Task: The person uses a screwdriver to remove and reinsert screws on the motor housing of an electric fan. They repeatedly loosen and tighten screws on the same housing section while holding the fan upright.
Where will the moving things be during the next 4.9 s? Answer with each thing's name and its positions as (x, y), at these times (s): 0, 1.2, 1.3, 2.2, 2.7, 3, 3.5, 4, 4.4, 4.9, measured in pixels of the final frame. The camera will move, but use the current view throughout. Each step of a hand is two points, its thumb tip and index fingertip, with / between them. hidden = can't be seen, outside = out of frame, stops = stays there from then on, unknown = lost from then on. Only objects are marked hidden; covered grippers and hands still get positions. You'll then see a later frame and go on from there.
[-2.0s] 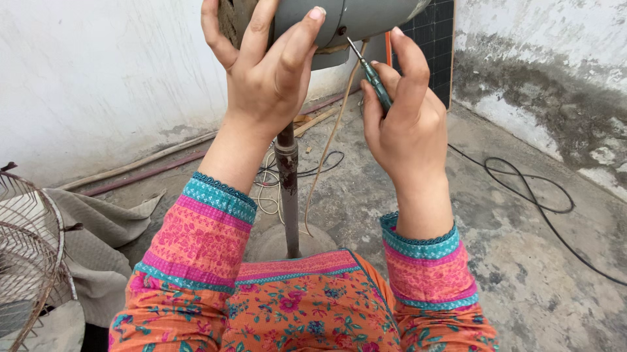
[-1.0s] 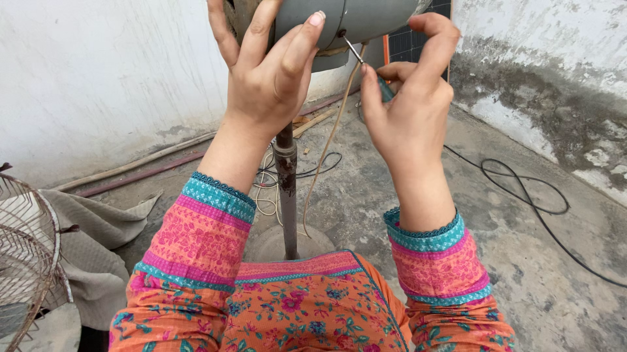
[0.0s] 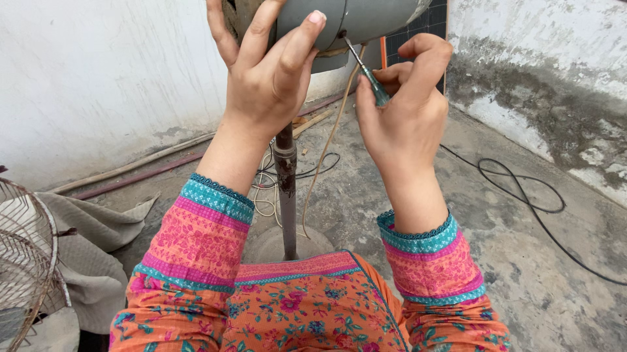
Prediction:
small dark green tester screwdriver: (371, 79) (370, 79) (373, 78) (374, 77) (366, 67) (372, 77) (366, 64) (371, 70) (368, 67) (353, 52)
right hand: (365, 72)/(410, 54) (363, 72)/(407, 42) (366, 68)/(413, 38) (369, 72)/(406, 40) (367, 68)/(414, 33) (370, 74)/(403, 41) (371, 74)/(422, 34) (370, 72)/(415, 17) (368, 76)/(413, 27) (368, 74)/(373, 40)

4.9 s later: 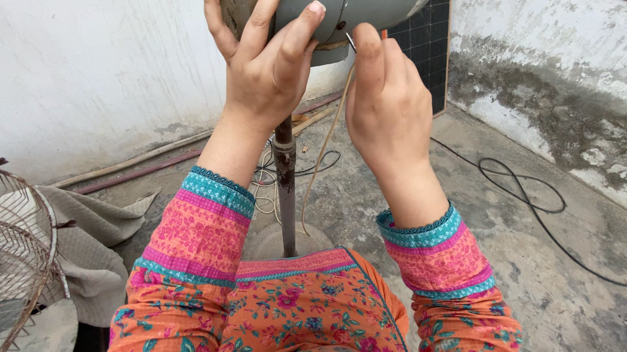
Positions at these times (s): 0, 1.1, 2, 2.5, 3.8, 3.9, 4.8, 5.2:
small dark green tester screwdriver: (352, 44) (364, 57) (365, 55) (479, 12) outside outside outside outside
left hand: (299, 42)/(311, 18) (298, 41)/(312, 18) (294, 39)/(313, 32) (304, 55)/outside unknown
right hand: (367, 66)/(372, 31) (365, 54)/(425, 10) (366, 65)/(422, 14) (463, 42)/outside outside outside outside outside

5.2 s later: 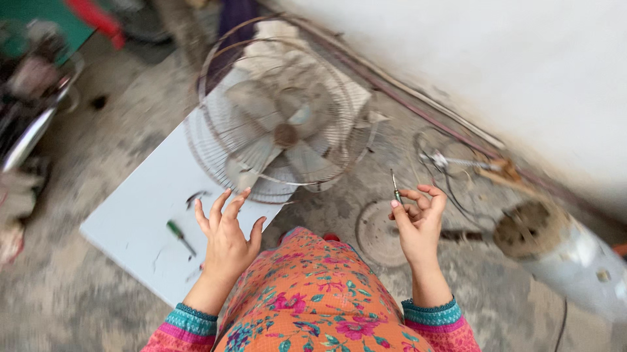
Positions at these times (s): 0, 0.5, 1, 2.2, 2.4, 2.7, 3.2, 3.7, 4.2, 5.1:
small dark green tester screwdriver: (397, 195) (323, 176) (260, 212) (232, 198) (222, 193) (214, 190) (212, 189) (190, 195) (253, 229) outside
curved metal handle bracket: (195, 196) (195, 196) (195, 196) (195, 196) (195, 196) (195, 196) (197, 197) (158, 204) (216, 211) outside
left hand: (262, 219)/(241, 198) (241, 298)/(225, 298) (202, 331)/(182, 339) (152, 254)/(124, 252) (156, 247)/(133, 247) (163, 260)/(140, 263) (171, 272)/(147, 277) (155, 253)/(130, 257) (223, 232)/(197, 204) (473, 328)/(499, 314)
right hand: (396, 204)/(420, 188) (328, 183)/(329, 156) (268, 218)/(263, 193) (231, 204)/(233, 189) (223, 196)/(219, 181) (214, 192)/(209, 178) (216, 189)/(209, 178) (181, 198)/(180, 183) (246, 208)/(248, 208) outside

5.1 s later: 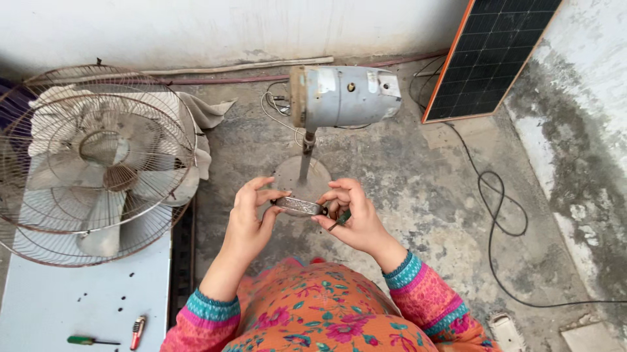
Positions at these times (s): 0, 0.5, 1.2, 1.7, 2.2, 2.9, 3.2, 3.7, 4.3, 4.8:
small dark green tester screwdriver: (341, 218) (372, 170) (342, 106) (380, 62) (396, 47) (367, 51) (346, 47) (343, 48) (313, 68) (321, 62)
curved metal handle bracket: (299, 205) (335, 165) (310, 86) (313, 73) (313, 80) (316, 75) (317, 74) (317, 75) (320, 78) (318, 81)
left hand: (276, 208)/(269, 182) (314, 159)/(315, 124) (312, 103)/(289, 82) (307, 90)/(285, 68) (305, 95)/(283, 77) (305, 94)/(288, 70) (308, 92)/(286, 71) (309, 92)/(281, 75) (322, 111)/(293, 100) (319, 109)/(289, 106)
right hand: (318, 219)/(332, 184) (347, 180)/(361, 151) (320, 107)/(338, 92) (364, 69)/(373, 48) (384, 56)/(384, 38) (357, 63)/(355, 42) (337, 62)/(331, 36) (337, 64)/(328, 37) (325, 76)/(306, 53) (324, 70)/(304, 57)

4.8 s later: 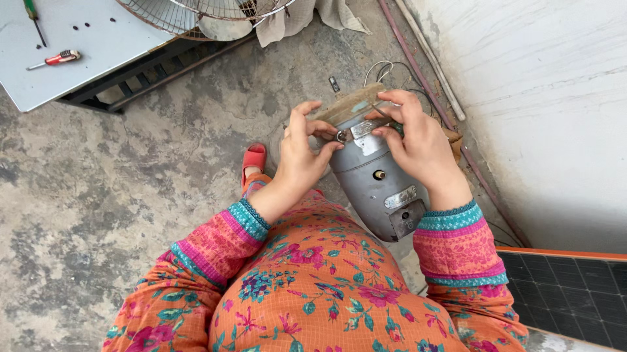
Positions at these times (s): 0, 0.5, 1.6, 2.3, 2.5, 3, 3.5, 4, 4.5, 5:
small dark green tester screwdriver: (389, 120) (395, 121) (409, 133) (209, 126) (76, 65) outside outside outside outside outside
curved metal handle bracket: (362, 128) (367, 128) (379, 122) stops
left hand: (337, 144)/(317, 104) (340, 147)/(320, 107) (332, 145)/(308, 109) (157, 97)/(95, 65) (48, 84)/outside outside outside outside outside outside
right hand: (382, 129)/(384, 95) (386, 126)/(387, 93) (385, 138)/(408, 95) (208, 138)/(205, 97) (83, 76)/(60, 31) outside outside outside outside outside

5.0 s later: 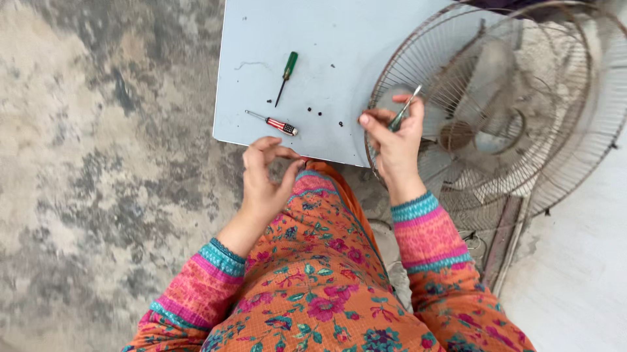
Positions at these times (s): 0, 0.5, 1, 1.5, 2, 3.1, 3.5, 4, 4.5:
small dark green tester screwdriver: (400, 116) outside outside outside outside outside outside outside outside
small dark screw: (362, 116) outside outside outside outside outside outside outside outside
left hand: (296, 161)/(277, 141) outside outside outside outside outside outside outside outside
right hand: (365, 119)/(395, 100) outside outside outside outside outside outside outside outside

